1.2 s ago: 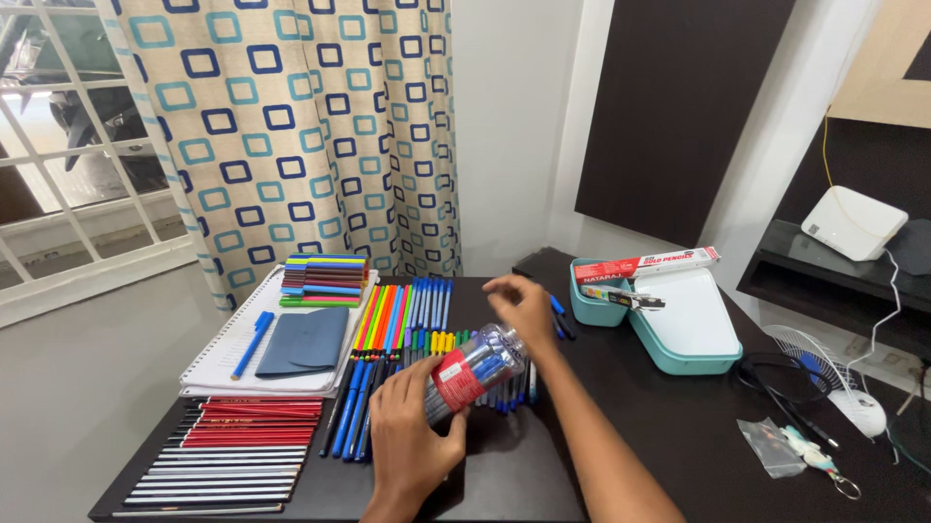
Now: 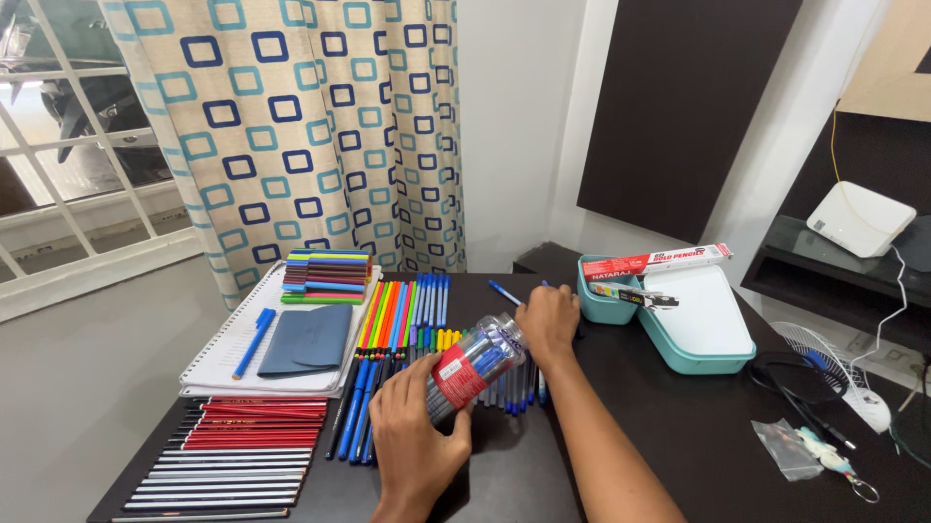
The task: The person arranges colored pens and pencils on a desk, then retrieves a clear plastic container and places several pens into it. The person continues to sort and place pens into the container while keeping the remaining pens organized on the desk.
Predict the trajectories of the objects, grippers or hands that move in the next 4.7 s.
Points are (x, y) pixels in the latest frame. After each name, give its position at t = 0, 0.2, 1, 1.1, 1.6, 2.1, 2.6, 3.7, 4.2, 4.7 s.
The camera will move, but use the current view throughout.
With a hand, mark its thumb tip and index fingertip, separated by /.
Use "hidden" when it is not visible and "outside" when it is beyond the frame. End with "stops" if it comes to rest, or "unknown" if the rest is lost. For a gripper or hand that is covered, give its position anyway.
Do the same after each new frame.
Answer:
clear plastic jar with red label: (465, 370) (467, 369) (455, 362) (455, 364) (454, 362) (451, 357) (451, 355) (463, 369) stops
light blue ballpoint pen: (511, 298) (511, 298) (521, 262) (520, 267) (507, 264) (475, 292) hidden hidden hidden hidden
light blue ballpoint pen: (444, 299) (444, 299) (444, 299) (444, 299) (444, 299) (444, 299) (444, 299) (444, 299) (444, 299) (485, 295)
left hand: (465, 407)/(432, 356) (465, 408)/(432, 357) (457, 402)/(421, 353) (457, 401)/(421, 352) (458, 400)/(418, 350) (457, 396)/(412, 348) (456, 396)/(412, 349) (465, 407)/(429, 356) stops
right hand: (523, 305)/(537, 306) (520, 309)/(520, 300) (518, 276)/(557, 241) (515, 277)/(554, 236) (497, 289)/(534, 226) (485, 296)/(489, 266) (484, 305)/(480, 298) (464, 315)/(460, 304) (452, 335)/(447, 318) (502, 313)/(500, 305)

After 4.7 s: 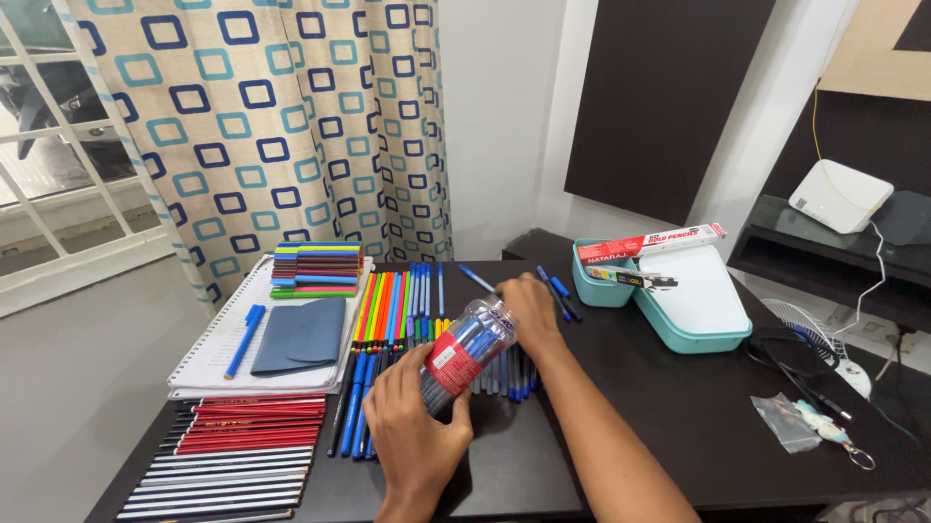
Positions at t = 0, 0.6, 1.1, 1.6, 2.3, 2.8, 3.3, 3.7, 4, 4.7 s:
light blue ballpoint pen: (482, 282) (499, 258) (515, 226) (519, 258) (506, 258) hidden hidden hidden hidden hidden
light blue ballpoint pen: (441, 289) (441, 289) (441, 289) (441, 289) (441, 289) (441, 289) (441, 289) (441, 289) (455, 283) (506, 282)
right hand: (498, 300)/(496, 292) (509, 282)/(521, 256) (519, 252)/(525, 217) (514, 254)/(506, 221) (483, 270)/(515, 208) (499, 252)/(481, 248) (470, 291)/(467, 278) (451, 326)/(445, 313) (467, 308)/(469, 301) (528, 297)/(523, 287)

